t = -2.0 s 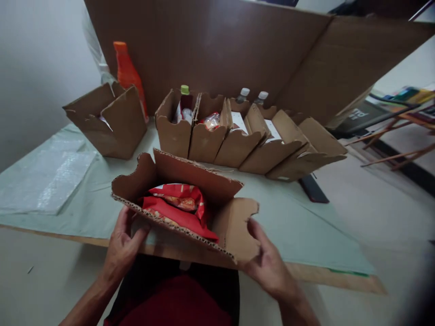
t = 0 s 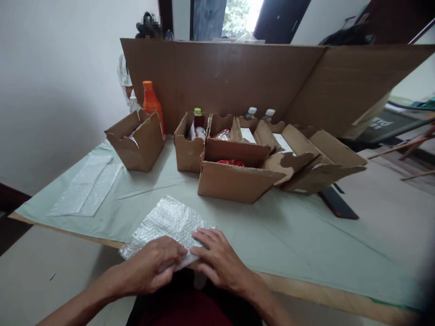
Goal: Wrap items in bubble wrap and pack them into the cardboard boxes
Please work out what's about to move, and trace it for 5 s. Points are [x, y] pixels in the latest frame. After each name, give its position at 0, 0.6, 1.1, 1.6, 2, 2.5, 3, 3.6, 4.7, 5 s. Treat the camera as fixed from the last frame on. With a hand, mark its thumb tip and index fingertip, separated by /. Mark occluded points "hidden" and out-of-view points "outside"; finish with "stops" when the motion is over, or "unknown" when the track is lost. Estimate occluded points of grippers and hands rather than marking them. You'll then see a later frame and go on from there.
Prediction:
bubble wrap sheet: [167, 231] [225, 234] [215, 238] [219, 235] [213, 234] [217, 235] [220, 237] [214, 240] [219, 243] [219, 245]
left hand: [171, 266]/[186, 273] [176, 239]/[189, 244] [181, 250]/[185, 246] [188, 226]/[190, 214] [197, 238]/[208, 228] [201, 254]/[207, 227] [191, 220]/[209, 213] [189, 280]/[206, 252] [206, 264]/[212, 252] [203, 272]/[211, 250]
right hand: [198, 265]/[189, 251] [269, 266]/[267, 260] [247, 268]/[249, 253] [243, 245]/[254, 225] [224, 247]/[220, 228] [248, 255]/[235, 245] [247, 264]/[234, 252] [214, 269]/[203, 265] [219, 273]/[217, 262] [231, 235]/[231, 220]

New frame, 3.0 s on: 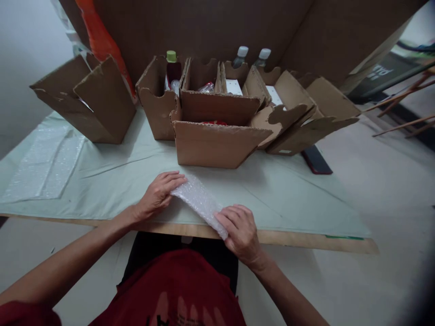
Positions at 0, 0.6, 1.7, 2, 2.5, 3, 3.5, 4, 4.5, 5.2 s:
bubble wrap sheet: [200, 204] [195, 207] [199, 209] [199, 211] [199, 207] [195, 221] [200, 205] [206, 193] [206, 197] [202, 198]
left hand: [171, 190]/[189, 182] [169, 245]/[184, 220] [187, 229]/[193, 218] [184, 236]/[190, 217] [180, 222]/[188, 222] [185, 224]/[187, 224] [173, 232]/[188, 224] [186, 213]/[191, 213] [185, 218]/[187, 222] [179, 220]/[192, 216]
right hand: [225, 224]/[213, 216] [194, 232]/[184, 230] [198, 235]/[196, 226] [212, 200]/[213, 186] [207, 186]/[210, 172] [214, 200]/[213, 183] [219, 188]/[216, 182] [228, 172]/[225, 173] [223, 179]/[223, 180] [206, 191]/[200, 182]

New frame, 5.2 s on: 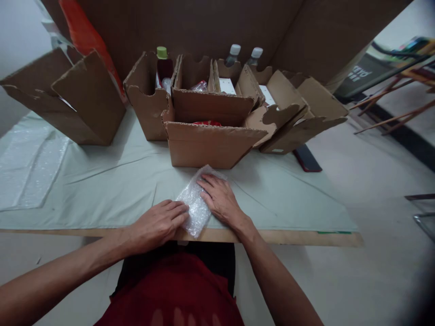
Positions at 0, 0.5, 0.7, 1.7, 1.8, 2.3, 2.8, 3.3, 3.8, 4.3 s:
bubble wrap sheet: [198, 200] [201, 196] [203, 199] [207, 195] [209, 194] [208, 193] [209, 194] [203, 191] [196, 205] [220, 204]
left hand: [175, 224]/[188, 219] [185, 217]/[192, 220] [191, 209]/[198, 213] [195, 202]/[193, 206] [195, 201]/[194, 206] [196, 196]/[199, 187] [195, 211]/[201, 199] [193, 195]/[193, 187] [201, 215]/[200, 204] [209, 200]/[210, 176]
right hand: [202, 192]/[195, 183] [203, 194]/[195, 183] [202, 196]/[196, 187] [217, 195]/[207, 189] [217, 202]/[211, 191] [212, 205]/[207, 194] [207, 210]/[200, 207] [208, 205]/[204, 196] [211, 217]/[209, 202] [234, 201]/[229, 189]

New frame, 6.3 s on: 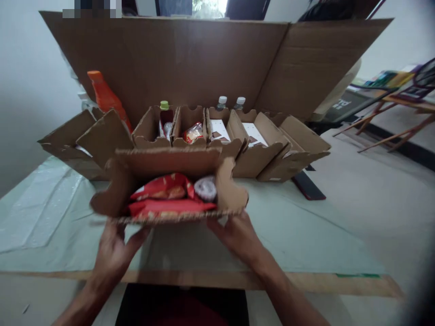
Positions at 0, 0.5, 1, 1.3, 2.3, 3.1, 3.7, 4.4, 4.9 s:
cardboard box with red snack bags: [171, 190] [169, 208] [135, 195] [128, 175] [126, 140] [119, 141] stops
cardboard box with white tissue packs: [85, 145] [85, 145] [85, 145] [85, 145] [85, 145] [75, 166] [93, 216] [181, 168] [183, 165]
bubble wrap sheet: [206, 188] [197, 210] [157, 207] [140, 190] hidden hidden hidden hidden hidden
left hand: [150, 224]/[144, 211] [132, 221]/[131, 206] [117, 222]/[110, 204] [107, 217]/[114, 195] [125, 165]/[125, 177] [67, 175]/[68, 180] outside/[10, 192] [148, 195]/[149, 181] [92, 219]/[97, 212]
right hand: [214, 216]/[212, 203] [197, 249]/[200, 228] [161, 225]/[162, 213] [154, 211]/[152, 197] [149, 213]/[143, 195] [150, 207]/[143, 199] [148, 240]/[156, 214] [213, 184]/[212, 183] [201, 190]/[209, 187]

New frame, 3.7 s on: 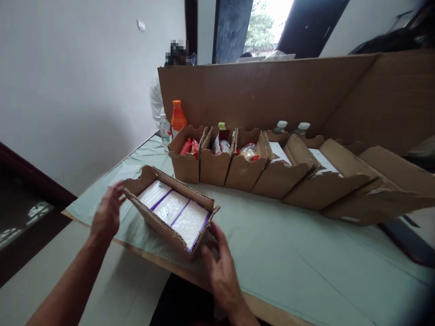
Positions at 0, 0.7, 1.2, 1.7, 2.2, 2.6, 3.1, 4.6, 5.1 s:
cardboard box with white tissue packs: [171, 210] [241, 186] [243, 183] [239, 188] stops
bubble wrap sheet: [116, 190] [116, 190] [116, 190] [119, 183] [111, 193] [175, 223] [237, 255] [240, 242] [231, 240]
left hand: [114, 186]/[126, 179] [204, 204]/[203, 191] [157, 213]/[160, 208] [125, 183]/[121, 182] [110, 173]/[109, 178] [175, 212]/[173, 217] [210, 239]/[210, 222] [230, 259]/[231, 230] [203, 229]/[209, 221]
right hand: [205, 246]/[211, 223] [268, 208]/[262, 207] [253, 212]/[258, 211] [252, 216]/[258, 214] [263, 225]/[269, 218] [215, 261]/[218, 235] [257, 254]/[249, 244] [254, 255]/[250, 232] [263, 240]/[255, 229]

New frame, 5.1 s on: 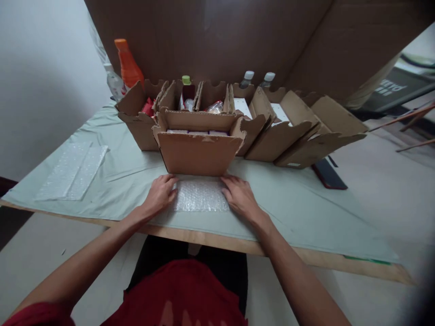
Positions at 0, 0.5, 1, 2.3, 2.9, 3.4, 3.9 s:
bubble wrap sheet: [200, 195] [212, 186] [216, 207] [213, 215] [203, 110] [200, 130] [200, 125]
left hand: [173, 191]/[179, 182] [175, 183]/[180, 182] [187, 205]/[199, 192] [181, 204]/[187, 186] [166, 116]/[174, 117] [175, 137]/[173, 138] [178, 116]/[177, 125]
right hand: [227, 189]/[222, 182] [247, 191]/[238, 193] [233, 209]/[226, 195] [243, 212]/[239, 197] [247, 110]/[233, 115] [237, 136]/[232, 143] [239, 126]/[240, 132]

